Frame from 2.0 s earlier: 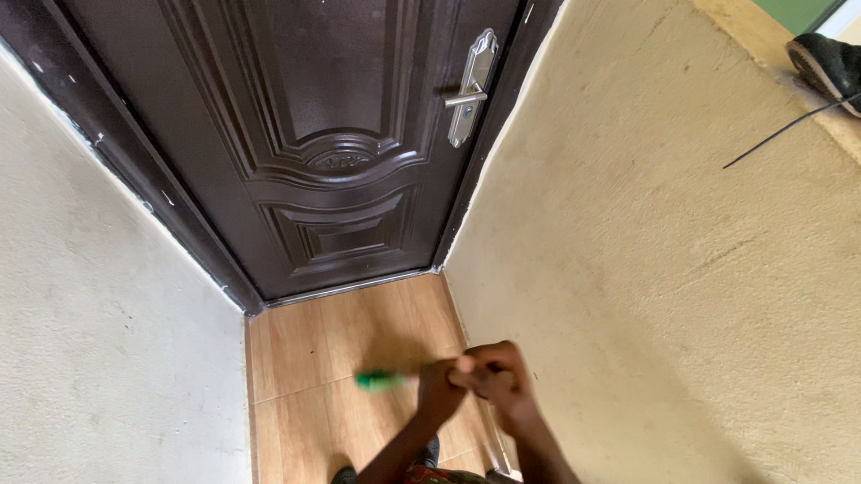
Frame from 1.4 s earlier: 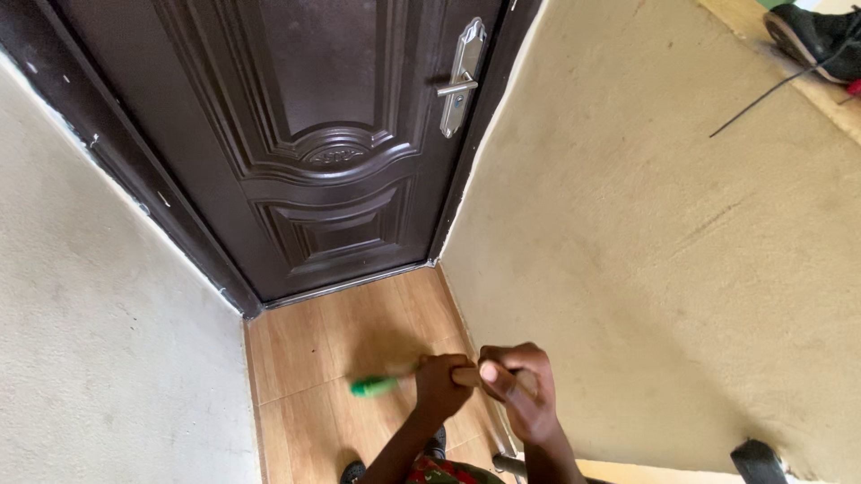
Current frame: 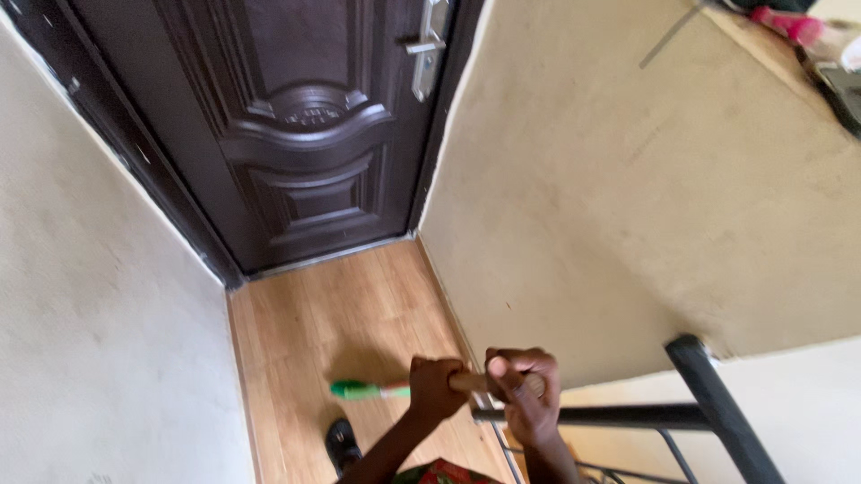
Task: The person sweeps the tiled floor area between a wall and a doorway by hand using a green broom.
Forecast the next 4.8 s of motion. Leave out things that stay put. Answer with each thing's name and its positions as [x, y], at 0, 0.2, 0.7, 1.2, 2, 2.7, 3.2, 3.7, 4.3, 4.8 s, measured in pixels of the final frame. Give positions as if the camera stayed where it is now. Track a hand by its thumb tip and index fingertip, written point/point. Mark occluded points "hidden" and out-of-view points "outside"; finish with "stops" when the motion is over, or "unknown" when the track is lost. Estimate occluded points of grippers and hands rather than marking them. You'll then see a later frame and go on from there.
green broom with wooden handle: [398, 390] [434, 364] [467, 388] outside outside outside outside outside outside outside
left hand: [470, 382]/[463, 382] [496, 372]/[486, 384] [499, 393]/[495, 405] [536, 465]/[529, 463] [404, 481]/outside outside outside outside outside/[326, 472] outside
right hand: [498, 367]/[505, 363] [533, 424]/[539, 432] [522, 444]/[528, 438] outside outside outside outside outside outside outside

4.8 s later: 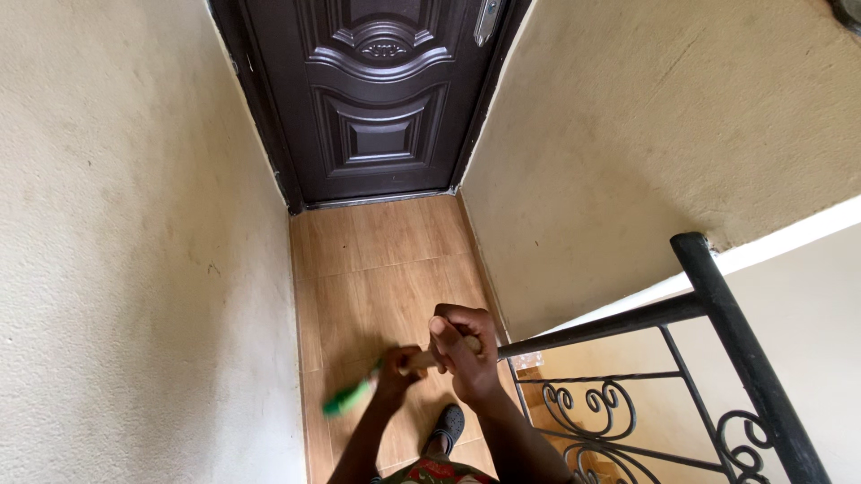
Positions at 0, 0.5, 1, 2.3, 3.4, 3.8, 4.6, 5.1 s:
green broom with wooden handle: [377, 376] [363, 360] [353, 308] [351, 321] [374, 431] [384, 420] [496, 391] [505, 479]
left hand: [428, 370]/[416, 348] [414, 391]/[411, 363] [366, 333]/[368, 324] [379, 331]/[373, 342] [432, 414]/[430, 411] [422, 376]/[420, 371] [523, 395]/[509, 392] [542, 452]/[529, 435]
right hand: [439, 324]/[449, 354] [425, 419]/[449, 423] [340, 343]/[349, 363] [355, 380]/[381, 390] [415, 420]/[430, 440] [401, 379]/[424, 394] [565, 411]/[575, 437] [581, 472]/outside

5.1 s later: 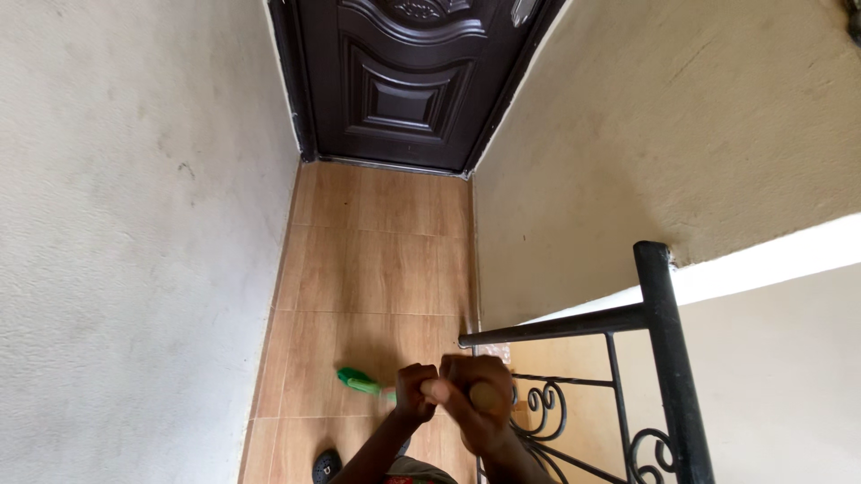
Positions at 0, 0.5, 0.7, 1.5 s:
green broom with wooden handle: [387, 393] [317, 295] [303, 300] [340, 316]
left hand: [440, 393]/[440, 383] [359, 329]/[349, 322] [359, 330]/[345, 325] [378, 365]/[373, 356]
right hand: [437, 380]/[456, 402] [322, 351]/[339, 365] [321, 332]/[336, 342] [357, 440]/[374, 426]

